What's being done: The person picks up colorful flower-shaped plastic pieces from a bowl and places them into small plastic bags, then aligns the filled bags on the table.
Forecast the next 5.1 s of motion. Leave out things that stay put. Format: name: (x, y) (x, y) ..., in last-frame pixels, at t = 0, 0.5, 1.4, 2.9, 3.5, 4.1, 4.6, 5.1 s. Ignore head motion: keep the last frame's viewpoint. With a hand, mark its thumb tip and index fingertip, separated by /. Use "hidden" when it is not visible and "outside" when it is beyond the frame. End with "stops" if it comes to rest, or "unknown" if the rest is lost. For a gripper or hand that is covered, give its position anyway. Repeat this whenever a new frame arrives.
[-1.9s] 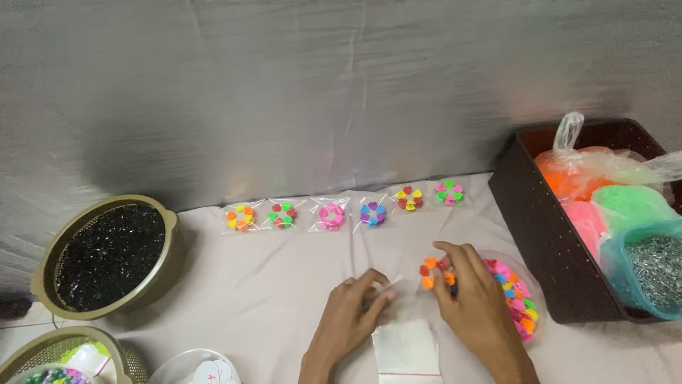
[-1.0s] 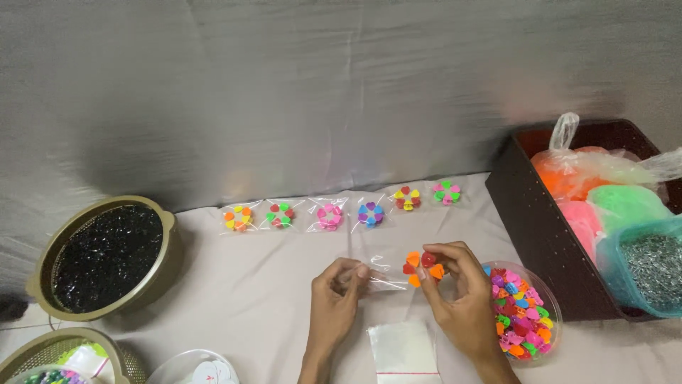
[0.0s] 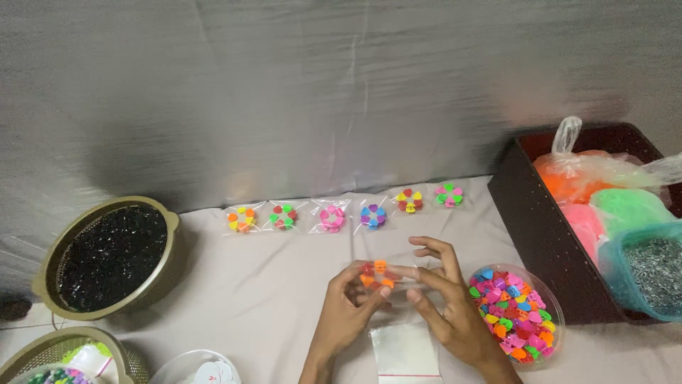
orange and red plastic flower: (377, 276) (378, 284) (387, 284) (401, 280) (398, 281) (407, 290) (398, 290) (399, 287)
left hand: (391, 286)/(389, 271) (397, 292)/(380, 278) (362, 264)/(365, 271) (372, 269)/(382, 260) (375, 273)/(380, 274) (385, 279)/(392, 282) (378, 273)/(387, 277) (374, 271)/(383, 275)
right hand: (410, 292)/(387, 272) (402, 290)/(393, 270) (414, 272)/(425, 251) (415, 273)/(414, 262) (410, 275)/(408, 267) (397, 285)/(392, 282) (403, 280)/(401, 278) (411, 276)/(410, 276)

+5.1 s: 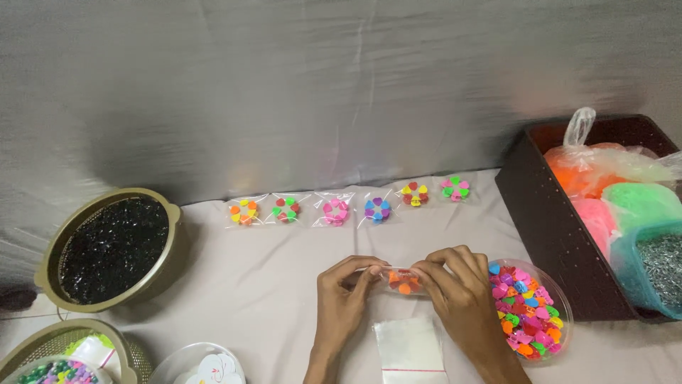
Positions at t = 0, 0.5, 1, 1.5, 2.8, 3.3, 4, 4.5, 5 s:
orange and red plastic flower: (404, 282) (407, 283) (406, 283) (399, 279) (475, 235) (472, 235) (470, 223) stops
small clear zip bag: (403, 282) (404, 283) (404, 283) (399, 279) (474, 232) (466, 232) (468, 223) stops
left hand: (378, 265)/(388, 269) (379, 264)/(388, 269) (376, 262)/(385, 269) (368, 259)/(378, 266) (373, 263)/(382, 255) (376, 264)/(388, 262) stops
right hand: (416, 270)/(416, 270) (418, 272)/(422, 273) (423, 265)/(425, 276) (447, 253)/(435, 253) (492, 210)/(485, 196) (464, 225)/(463, 209) (454, 234)/(459, 214) (454, 226)/(466, 205) (455, 226)/(460, 194)

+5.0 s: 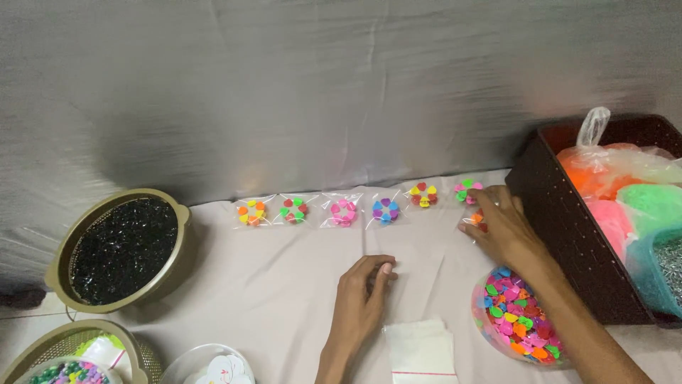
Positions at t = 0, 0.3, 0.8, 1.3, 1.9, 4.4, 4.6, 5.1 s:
small clear zip bag: hidden hidden hidden hidden (373, 278) (377, 329) stops
left hand: (386, 266)/(397, 266) (386, 267)/(397, 266) (371, 261)/(383, 254) (416, 341)/(416, 315) (358, 259)/(358, 252) (298, 374)/(300, 369) (344, 295)/(358, 319) (373, 277)/(372, 267)
right hand: (464, 227)/(469, 195) (458, 228)/(466, 193) (387, 290)/(383, 262) (418, 270)/(406, 264) (389, 280)/(390, 258) (414, 259)/(395, 268) (412, 264)/(395, 269) (435, 282)/(429, 276)

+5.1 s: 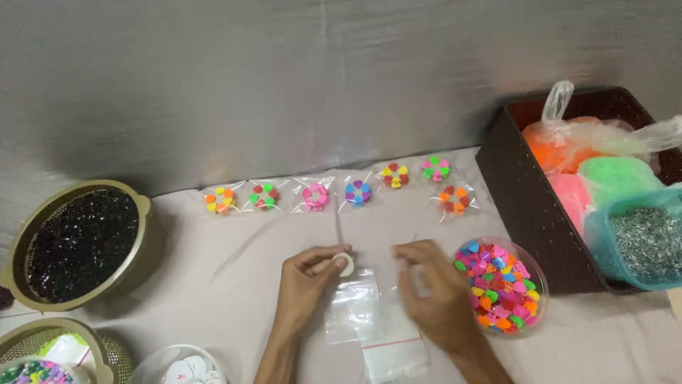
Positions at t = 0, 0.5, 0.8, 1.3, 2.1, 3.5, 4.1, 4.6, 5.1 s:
small white disc: (343, 263) (339, 260) (338, 259) (333, 251) (343, 258) (361, 269) (368, 268) (368, 268) (352, 255)
pink heart-shaped clip: hidden hidden hidden (486, 246) (480, 232) (384, 269) (384, 266) (381, 268) (359, 263)
left hand: (345, 262)/(346, 252) (335, 258)/(342, 256) (334, 259)/(342, 257) (333, 255)/(340, 237) (348, 260)/(348, 263) (370, 278)/(367, 262) (369, 278)/(366, 262) (367, 272)/(373, 255) (345, 254)/(352, 239)
right hand: (405, 264)/(399, 258) (471, 262)/(481, 251) (462, 274)/(465, 268) (475, 255)/(476, 245) (483, 243)/(475, 229) (386, 272)/(375, 258) (380, 276)/(381, 259) (379, 276)/(381, 256) (493, 281)/(485, 272)

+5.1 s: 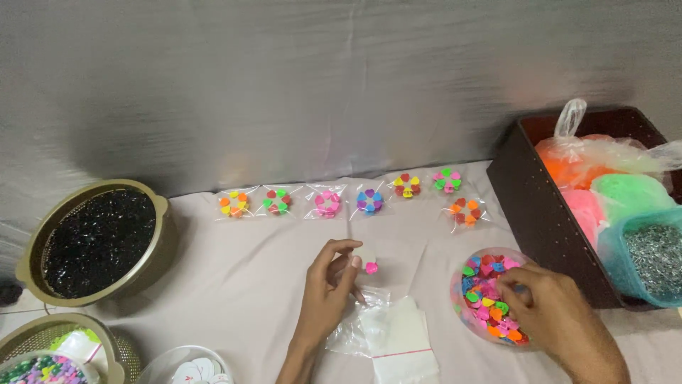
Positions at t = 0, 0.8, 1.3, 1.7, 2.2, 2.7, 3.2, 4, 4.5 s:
small white disc: (364, 259) (371, 267) (373, 266) (374, 270) (381, 273) (381, 276) (373, 268) (378, 269) (381, 275)
pink heart-shaped clip: (371, 268) (373, 278) (375, 279) (377, 282) (386, 281) (380, 288) (379, 277) (392, 271) (389, 276)
pink heart-shaped clip: hidden hidden (487, 269) (448, 268) (395, 266) (392, 274) (381, 260) (381, 259) (383, 267)
left hand: (357, 259)/(364, 244) (363, 260)/(372, 253) (366, 264)/(372, 255) (369, 266)/(372, 268) (373, 271)/(374, 273) (373, 271)/(380, 268) (366, 267)/(365, 263) (375, 274)/(380, 256) (374, 274)/(383, 257)
right hand: (503, 290)/(495, 282) (490, 279)/(487, 275) (489, 280)/(497, 285) (483, 276)/(497, 275) (394, 278)/(391, 261) (392, 280)/(393, 265) (380, 292)/(385, 258) (390, 278)/(396, 263) (387, 281)/(394, 253)

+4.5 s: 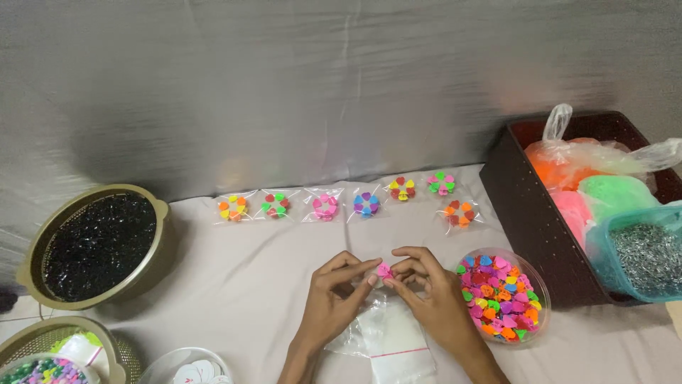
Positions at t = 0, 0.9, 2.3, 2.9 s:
small white disc: (380, 276) (363, 266) (380, 282) (379, 286)
pink heart-shaped clip: (388, 277) (368, 277) (383, 293) (384, 297)
pink heart-shaped clip: (383, 269) (373, 268) (389, 287) (390, 291)
left hand: (374, 276)/(382, 259) (363, 262)/(362, 248) (382, 282)/(379, 276) (386, 286)/(381, 281)
right hand: (386, 283)/(393, 255) (477, 286)/(470, 276) (397, 277)/(396, 276) (386, 283)/(385, 280)

